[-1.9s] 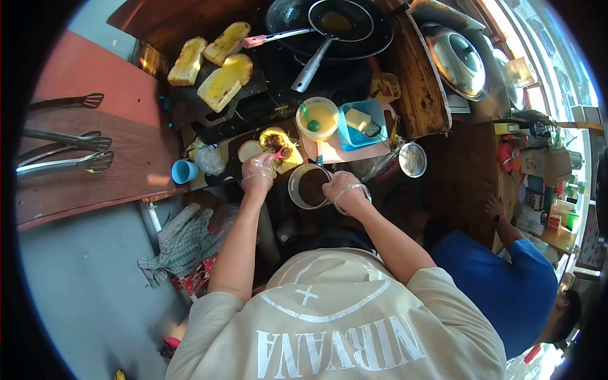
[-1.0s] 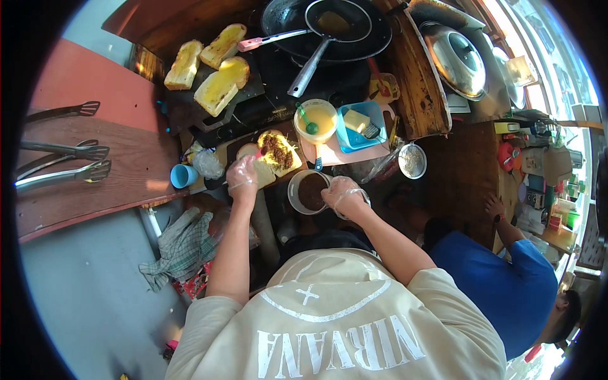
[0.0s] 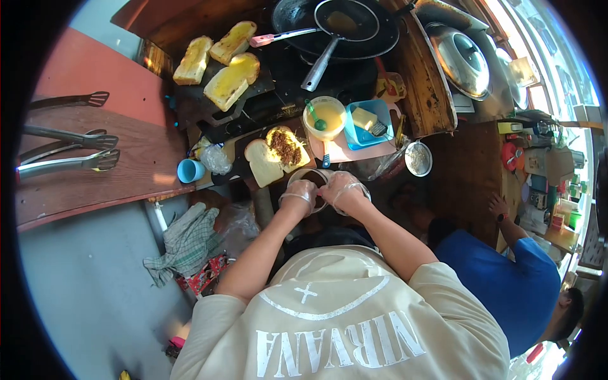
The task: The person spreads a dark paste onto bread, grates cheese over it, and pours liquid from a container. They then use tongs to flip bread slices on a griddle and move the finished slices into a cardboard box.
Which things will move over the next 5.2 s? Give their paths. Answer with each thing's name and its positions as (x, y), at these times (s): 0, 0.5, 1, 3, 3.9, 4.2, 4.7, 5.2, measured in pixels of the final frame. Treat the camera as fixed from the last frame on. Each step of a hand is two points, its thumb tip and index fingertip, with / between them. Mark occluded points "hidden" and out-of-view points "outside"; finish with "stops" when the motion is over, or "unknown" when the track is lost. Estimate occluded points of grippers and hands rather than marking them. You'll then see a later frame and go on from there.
pink plastic spoon: (272, 154) (279, 164) (268, 139) (552, 168) hidden hidden hidden hidden
clear tub of dark chocolate topping: (310, 185) (313, 186) (314, 189) (551, 170) hidden hidden hidden hidden
left hand: (314, 191)/(313, 193) (275, 166)/(270, 164) (262, 142)/(260, 141) (323, 210)/(317, 201) (206, 124)/(197, 136) (111, 77)/(107, 87) (286, 192)/(284, 192) (342, 147)/(345, 139)
right hand: (323, 187)/(334, 190) (331, 184)/(336, 188) (332, 188)/(339, 191) (539, 173)/(544, 179) (540, 160)/(541, 160) (554, 150)/(557, 143) (426, 139)/(424, 133) (393, 138)/(393, 129)

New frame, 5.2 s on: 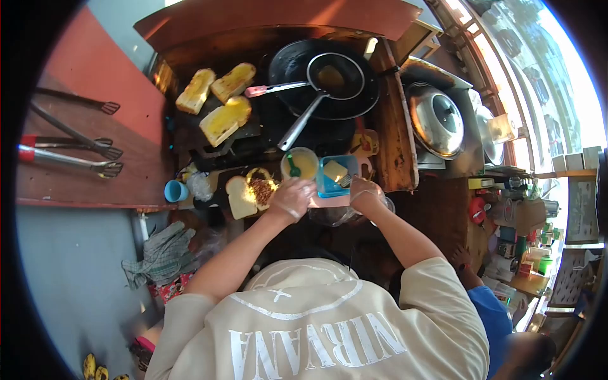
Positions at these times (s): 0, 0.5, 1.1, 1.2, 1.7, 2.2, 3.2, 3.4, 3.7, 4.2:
block of cheese: (334, 171) (311, 190) (270, 223) (262, 219) (240, 202) (257, 197) (260, 198) (259, 191) (255, 184) (261, 204)
metal hand grater: (346, 181) (350, 179) (318, 194) (286, 209) (272, 200) (263, 194) stops
left hand: (309, 196)/(313, 190) (342, 174)/(343, 168) (268, 210)/(270, 195) (262, 210)/(261, 192) (250, 210)/(241, 196) (260, 208)/(251, 196) (263, 204)/(254, 195) (257, 199)/(250, 189) (252, 192)/(247, 182) (256, 204)/(253, 198)
right hand: (357, 192)/(359, 183) (360, 193)/(362, 185) (343, 218)/(335, 207) (314, 227)/(307, 217) (279, 215)/(291, 215) (274, 223)/(274, 202) (274, 220)/(276, 214) (274, 220)/(276, 217) stops

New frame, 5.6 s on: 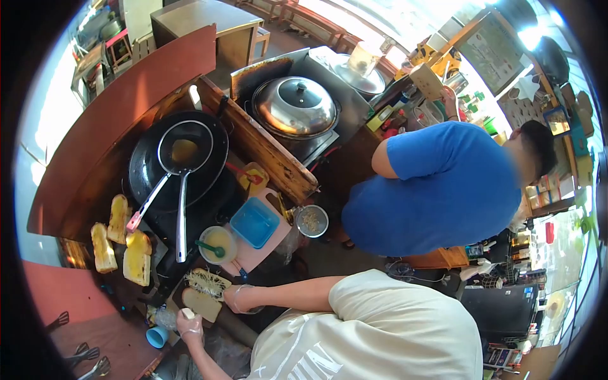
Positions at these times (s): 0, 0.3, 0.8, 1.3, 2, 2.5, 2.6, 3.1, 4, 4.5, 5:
block of cheese: (188, 313) (188, 318) (201, 301) (199, 296) (204, 296) (206, 302) (201, 302) (204, 305) (210, 315) (208, 321) (229, 279)
metal hand grater: (207, 285) (212, 288) (214, 293) (223, 292) (225, 293) (227, 294) (227, 294) (217, 295) (203, 296) (226, 275) (242, 249)
left hand: (195, 315)/(189, 310) (199, 324)/(196, 305) (208, 311)/(208, 298) (208, 304)/(207, 291) (210, 304)/(207, 293) (213, 310)/(210, 299) (210, 309)/(206, 298) (212, 316)/(212, 297) (205, 324)/(207, 302) (211, 314)/(207, 303) (261, 226)/(257, 220)
right hand: (236, 305)/(239, 303) (237, 299)/(235, 297) (240, 290)/(236, 287) (252, 288)/(248, 284) (255, 288)/(251, 284) (258, 289)/(255, 285) (257, 289)/(254, 285) (242, 291)/(239, 286) (234, 291)/(230, 286) (260, 267)/(256, 262) (287, 227)/(284, 222)

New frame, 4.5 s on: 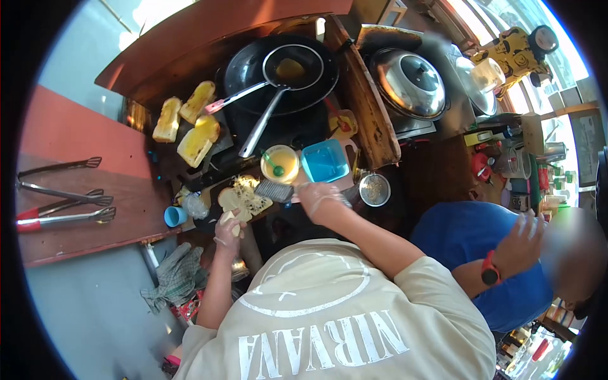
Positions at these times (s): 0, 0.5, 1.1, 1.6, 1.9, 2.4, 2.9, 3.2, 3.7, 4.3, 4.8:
block of cheese: (231, 224) (273, 198) (318, 171) stops
metal hand grater: (275, 191) (301, 177) (327, 164) stops
clear tub of pale yellow liquid: (280, 163) (280, 163) (280, 163) (280, 163) (279, 163) (262, 185) (282, 197) (287, 200) (307, 205) (298, 224) (273, 228)
green plastic spoon: (275, 167) (275, 167) (275, 167) (275, 167) (275, 167) (254, 185) (272, 192) (277, 192) (294, 196) (290, 221) (267, 227)
left hand: (238, 219)/(241, 208) (329, 167)/(329, 161) (205, 213)/(201, 191) (256, 195)/(252, 195) (266, 171)/(268, 176) (251, 205)/(247, 211) (251, 211)/(252, 234) (370, 359)/(328, 258) (297, 159)/(252, 182) (267, 230)/(276, 219) (262, 237)/(261, 237)
right hand: (310, 201)/(308, 195) (352, 181)/(351, 175) (351, 182)/(355, 176) (344, 183)/(348, 173) (307, 212)/(314, 206) (279, 184)/(268, 183) (298, 201)/(290, 197) (306, 204)/(296, 198) (327, 213)/(314, 205) (311, 214)/(300, 215) (282, 226)/(281, 222)

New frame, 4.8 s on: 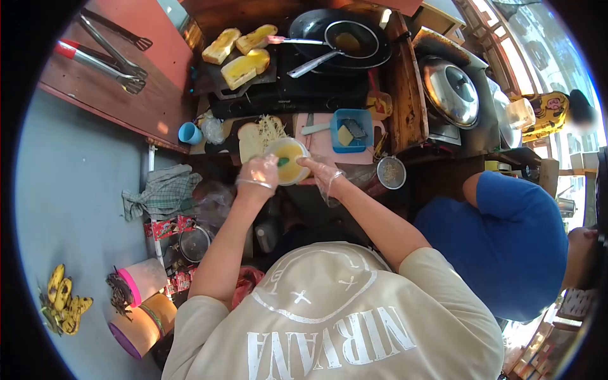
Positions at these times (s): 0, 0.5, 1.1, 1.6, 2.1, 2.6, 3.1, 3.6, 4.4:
clear tub of pale yellow liquid: (287, 161) (276, 140) (301, 165) (313, 178) (318, 180) (318, 178) (310, 171) (287, 142) (303, 159)
green plastic spoon: (280, 162) (262, 129) (247, 118) (255, 123) (265, 128) (265, 137) (269, 134) (278, 143) (260, 128)
left hand: (275, 162)/(273, 163) (240, 127)/(243, 131) (234, 114)/(232, 114) (241, 123)/(239, 120) (251, 131)/(250, 127) (253, 142)/(254, 138) (254, 140)/(254, 137) (267, 147)/(268, 142) (247, 136)/(249, 128)
right hand: (299, 159)/(296, 161) (289, 142)/(286, 146) (313, 169)/(309, 171) (323, 179)/(318, 180) (327, 181)/(321, 182) (327, 180)/(320, 180) (320, 174)/(314, 176) (294, 147)/(292, 150) (312, 166)/(310, 168)

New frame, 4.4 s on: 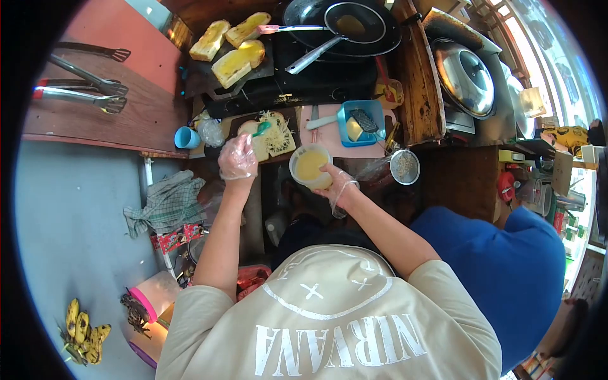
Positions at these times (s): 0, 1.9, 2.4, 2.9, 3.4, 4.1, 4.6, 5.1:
clear tub of pale yellow liquid: (311, 165) (514, 217) hidden hidden hidden hidden hidden hidden
metal tongs with red handle: (78, 97) (78, 97) (78, 97) hidden (172, 176) (253, 196) (263, 187) (278, 182)
plain white bread slice: (254, 140) (254, 140) (254, 140) (254, 140) (254, 140) (254, 140) (257, 131) (273, 131)
left hand: (246, 142)/(247, 134) (295, 190)/(293, 184) (52, 91)/(57, 75) unknown
right hand: (321, 167)/(318, 168) (512, 205)/(519, 207) (489, 110)/(496, 108) (466, 191)/(474, 181) (433, 201)/(430, 191) (436, 182)/(434, 183) (438, 188)/(439, 190) (432, 186)/(431, 190)

